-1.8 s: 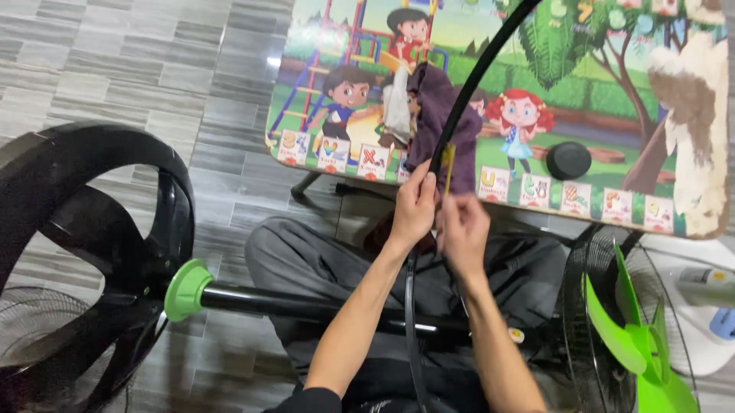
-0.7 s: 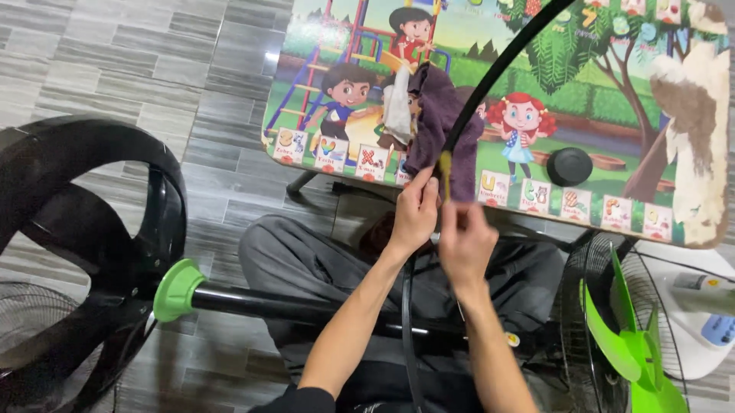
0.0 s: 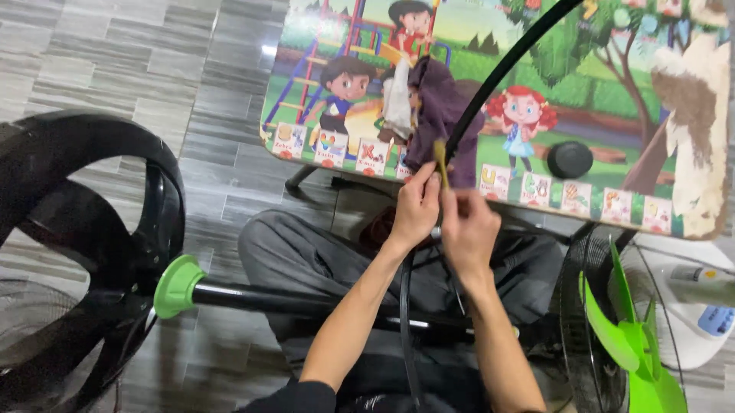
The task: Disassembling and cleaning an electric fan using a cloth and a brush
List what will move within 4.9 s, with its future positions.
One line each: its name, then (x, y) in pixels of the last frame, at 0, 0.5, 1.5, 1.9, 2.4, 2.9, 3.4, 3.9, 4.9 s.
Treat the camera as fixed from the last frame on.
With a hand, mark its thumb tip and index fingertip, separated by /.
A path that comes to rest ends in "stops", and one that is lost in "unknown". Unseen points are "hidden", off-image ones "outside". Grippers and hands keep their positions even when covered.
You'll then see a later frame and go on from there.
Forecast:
black plastic fan guard ring: (458, 133) (455, 122) (449, 124) (451, 129) (442, 127) (445, 121) (457, 104) (468, 121) (511, 141)
yellow toothbrush: (443, 172) (447, 174) (448, 178) (448, 176) (478, 177) (446, 171) (451, 161) (514, 105) (507, 137)
left hand: (436, 177)/(448, 162) (434, 172)/(444, 159) (430, 174)/(446, 166) (431, 173)/(446, 164) (426, 171)/(445, 171) (428, 172)/(444, 168) (428, 175)/(446, 174) (406, 217)/(424, 218) (390, 231)/(400, 245)
right hand: (443, 190)/(445, 198) (447, 194)/(447, 200) (451, 199)/(444, 207) (451, 199)/(445, 205) (475, 203)/(472, 209) (447, 195)/(450, 200) (459, 178)/(466, 186) (506, 130)/(508, 141) (479, 160)/(471, 169)

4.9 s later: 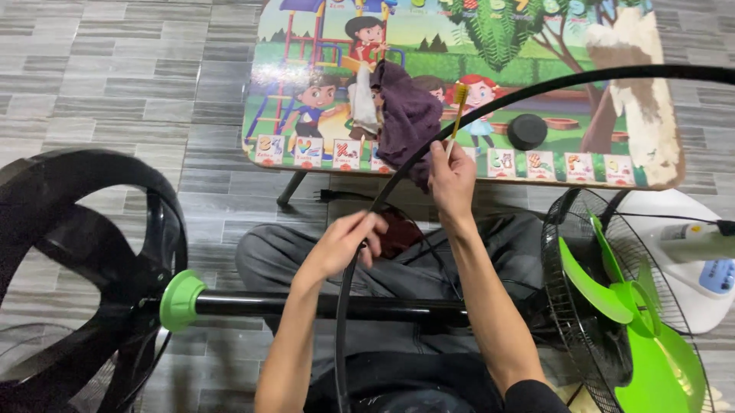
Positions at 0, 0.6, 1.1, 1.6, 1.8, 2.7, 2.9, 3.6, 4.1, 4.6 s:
black plastic fan guard ring: (459, 122) (430, 121) (470, 116) (494, 91) (486, 78) (538, 34) (492, 44) (440, 111) (430, 147) (419, 149)
yellow toothbrush: (457, 119) (438, 178) (450, 171) (476, 126) (422, 157) (482, 58) (460, 54) (425, 150) (459, 118) (423, 191)
left hand: (368, 216)/(381, 230) (364, 203)/(381, 206) (366, 210)/(382, 217) (358, 221)/(378, 225) (359, 222)/(381, 225) (372, 220)/(384, 216) (366, 200)/(384, 206) (372, 205)/(393, 215) (384, 228)/(406, 242) (385, 228)/(404, 247)
right hand: (438, 144)/(433, 153) (440, 191)/(444, 204) (454, 187)/(449, 202) (465, 153)/(460, 164) (427, 177)/(423, 187) (460, 80)/(449, 97) (440, 82)/(430, 103) (409, 172)/(405, 180) (453, 146)/(433, 156) (425, 221)/(424, 242)

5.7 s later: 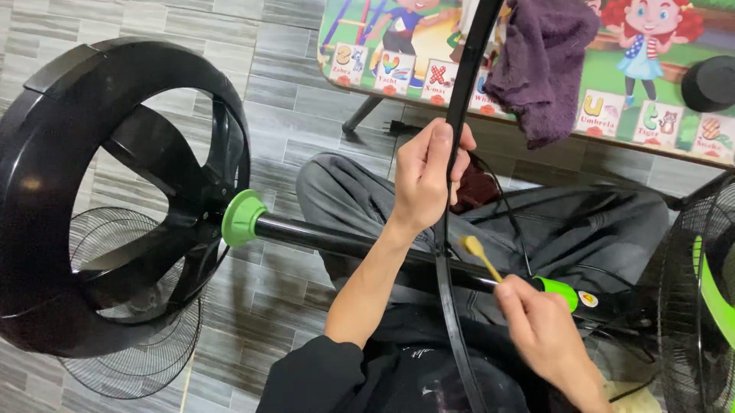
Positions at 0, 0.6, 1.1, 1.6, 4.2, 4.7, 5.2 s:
black plastic fan guard ring: (456, 115) (448, 126) outside outside (392, 301) (349, 235) (362, 239)
yellow toothbrush: (487, 264) (459, 289) hidden hidden hidden hidden hidden
left hand: (445, 130)/(469, 149) (437, 137)/(461, 156) (375, 118)/(403, 136) (316, 134)/(349, 109) (123, 306)/(212, 210) (203, 169)/(263, 126) (277, 238)/(300, 160)
right hand: (504, 296)/(503, 315) (478, 316)/(480, 326) (715, 349)/(692, 366) outside unknown

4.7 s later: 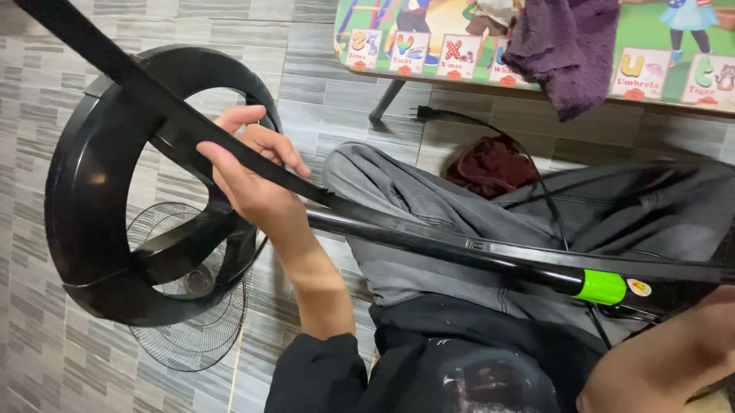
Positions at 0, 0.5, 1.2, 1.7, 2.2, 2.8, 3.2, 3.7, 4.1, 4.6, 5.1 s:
black plastic fan guard ring: (345, 209) (360, 213) (312, 169) (306, 172) (305, 177) (370, 180) (372, 186) (350, 187) (325, 201) (70, 280) (51, 395)
yellow toothbrush: hidden hidden (450, 172) (441, 170) (475, 164) (494, 169) (512, 169) (614, 136) (589, 133) (532, 159) (510, 168)
left hand: (200, 150)/(257, 110) (268, 209)/(292, 139) (287, 160)/(341, 173) (276, 160)/(333, 176) (264, 166)/(322, 183) (240, 181)/(303, 194) (238, 187)/(302, 201) (210, 208)/(278, 207) (182, 226)/(252, 219) outside outside

